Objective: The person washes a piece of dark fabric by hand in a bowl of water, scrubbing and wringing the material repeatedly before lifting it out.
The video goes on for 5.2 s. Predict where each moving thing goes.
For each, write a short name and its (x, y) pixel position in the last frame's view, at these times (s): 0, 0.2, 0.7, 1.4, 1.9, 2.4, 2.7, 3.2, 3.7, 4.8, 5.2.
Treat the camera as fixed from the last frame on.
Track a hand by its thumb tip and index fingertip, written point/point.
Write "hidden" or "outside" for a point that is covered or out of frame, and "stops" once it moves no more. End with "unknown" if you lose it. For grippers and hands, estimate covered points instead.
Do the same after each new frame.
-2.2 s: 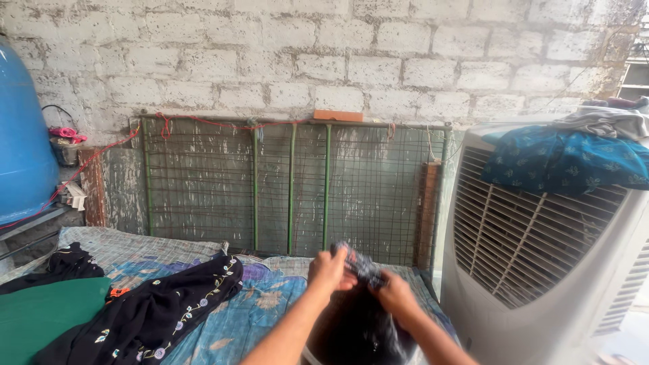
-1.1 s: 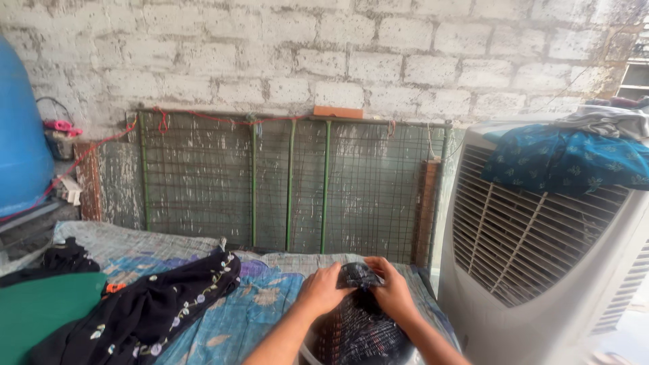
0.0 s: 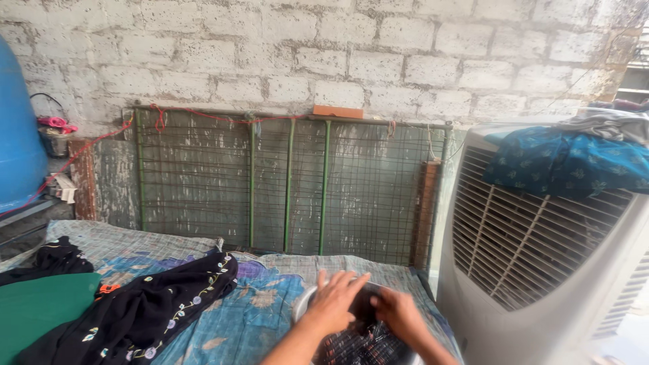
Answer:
dark checked cloth: (363, 335) (364, 323) (366, 314) (365, 284) (364, 261) (371, 269) (371, 267) (357, 311) (350, 321) (351, 313) (347, 315)
left hand: (348, 313)/(361, 274) (382, 288)/(372, 249) (380, 270)/(374, 262) (370, 199)/(369, 195) (353, 176)/(356, 173) (356, 174)/(359, 171) (357, 181)/(360, 177) (345, 261)/(346, 259) (338, 306)/(330, 304) (330, 286)/(336, 294) (339, 294)/(343, 304)
right hand: (374, 302)/(382, 308) (380, 263)/(384, 261) (381, 272)/(388, 258) (375, 250)/(367, 252) (382, 204)/(372, 209) (389, 186)/(379, 187) (387, 182)/(377, 183) (371, 262)/(371, 269) (361, 331)/(370, 296) (357, 299)/(352, 309) (356, 301)/(351, 303)

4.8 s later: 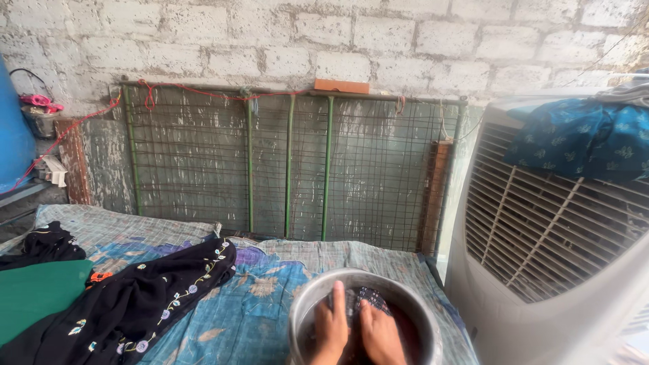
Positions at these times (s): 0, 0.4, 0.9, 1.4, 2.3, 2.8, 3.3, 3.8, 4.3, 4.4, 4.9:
left hand: (335, 285)/(342, 292) (346, 293)/(350, 303) (359, 299)/(359, 305) (350, 296)/(347, 312) (353, 298)/(355, 303) (352, 293)/(351, 299) (349, 290)/(350, 294) (351, 289)/(355, 300) (356, 295)/(356, 306) (355, 295)/(357, 306) (351, 291)/(353, 306)
right hand: (366, 299)/(361, 309) (366, 302)/(359, 302) (376, 297)/(376, 309) (363, 310)/(358, 314) (372, 297)/(370, 304) (367, 301)/(367, 309) (364, 302)/(368, 313) (367, 296)/(368, 307) (366, 293)/(368, 307) (369, 295)/(370, 307) (361, 300)/(366, 311)

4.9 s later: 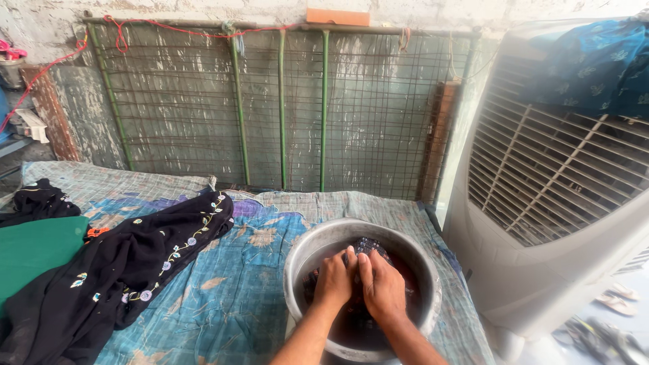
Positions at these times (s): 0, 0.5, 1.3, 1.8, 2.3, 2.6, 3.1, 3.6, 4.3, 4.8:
dark checked cloth: (359, 266) (361, 268) (355, 267) (360, 271) (380, 271) (369, 287) (372, 282) (360, 271) (365, 273) (367, 276)
left hand: (352, 247)/(355, 261) (347, 248)/(354, 257) (290, 235)/(305, 236) (321, 239)/(316, 225) (395, 273)/(364, 265) (356, 246)/(341, 253) (370, 279)/(359, 276) (334, 250)/(343, 266) (346, 250)/(351, 265) (356, 256)/(357, 269)
right hand: (363, 256)/(368, 267) (370, 253)/(373, 265) (355, 305)/(375, 268) (377, 282)/(386, 267) (400, 271)/(398, 262) (380, 290)/(395, 263) (385, 262)/(391, 258) (366, 267)/(361, 272) (367, 265)/(363, 268) (381, 261)/(377, 269)

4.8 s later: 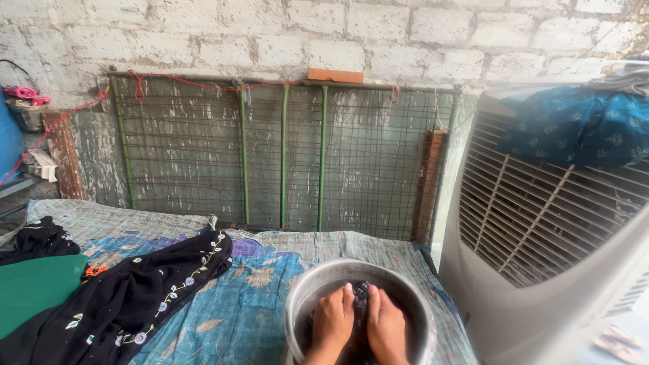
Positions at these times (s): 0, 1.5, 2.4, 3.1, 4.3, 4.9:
dark checked cloth: (360, 306) (361, 309) (360, 305) (357, 308) (360, 329) (360, 295)
left hand: (350, 286)/(351, 299) (347, 284)/(350, 295) (346, 283)/(350, 293) (358, 296)/(355, 308) (373, 299)/(366, 295) (362, 241)/(354, 230)
right hand: (373, 292)/(370, 300) (371, 300)/(371, 306) (371, 297)/(370, 296) (370, 288)/(369, 301) (386, 301)/(385, 284) (416, 267)/(407, 245)

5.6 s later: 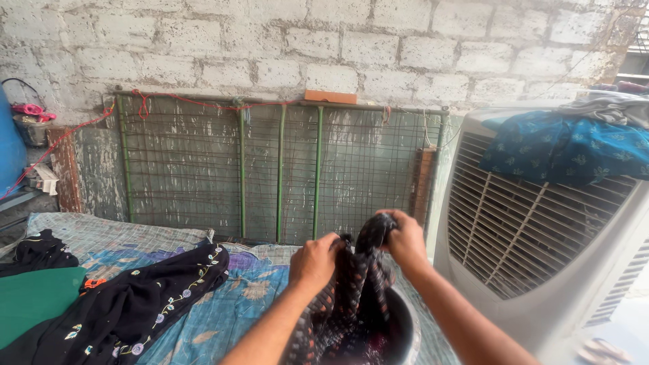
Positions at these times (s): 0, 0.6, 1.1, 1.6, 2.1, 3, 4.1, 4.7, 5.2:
dark checked cloth: (350, 294) (350, 317) (346, 316) (351, 318) (334, 304) (333, 314) (348, 319) (345, 331) (350, 313)
left hand: (342, 243)/(342, 240) (333, 276)/(326, 272) (340, 293)/(339, 283) (362, 324)/(353, 284) (355, 300)/(337, 300) (338, 285)/(328, 285) (351, 319)/(339, 318) (346, 307)/(337, 308) (353, 332)/(347, 325)
right hand: (389, 231)/(376, 214) (369, 280)/(358, 264) (355, 323)/(360, 300) (367, 332)/(365, 307) (357, 323)/(362, 321) (356, 334)/(376, 308) (364, 351)/(367, 339) (362, 331)/(362, 325) (372, 338)/(369, 332)

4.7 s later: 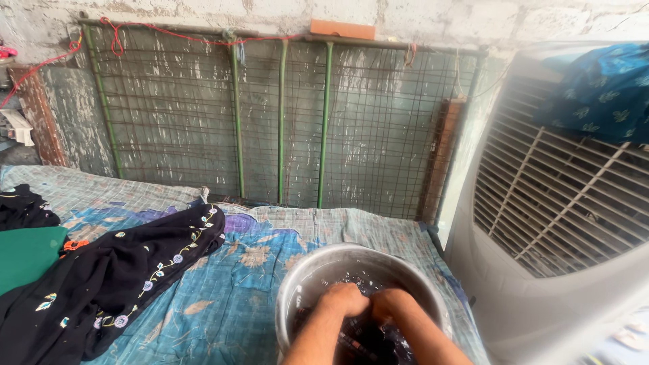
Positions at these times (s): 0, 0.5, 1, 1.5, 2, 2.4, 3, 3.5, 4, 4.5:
dark checked cloth: (363, 326) (370, 309) (384, 295) (397, 317) (400, 348) (379, 322) (393, 290) (408, 247) (377, 322) (356, 329)
left hand: (366, 301)/(353, 300) (377, 339)/(367, 326) (386, 327)/(347, 286) (390, 292)/(377, 277) (394, 333)/(380, 248) (392, 302)/(365, 256) (426, 178)/(393, 168) (409, 131)/(371, 127) (343, 258)/(318, 273) (344, 291)/(327, 288)
right hand: (383, 325)/(383, 317) (398, 338)/(393, 330) (426, 273)/(410, 257) (440, 241)/(421, 230) (389, 285)/(394, 277) (379, 343)/(402, 273) (439, 230)/(440, 225) (490, 130)/(487, 138) (408, 271)/(424, 252) (374, 334)/(386, 281)

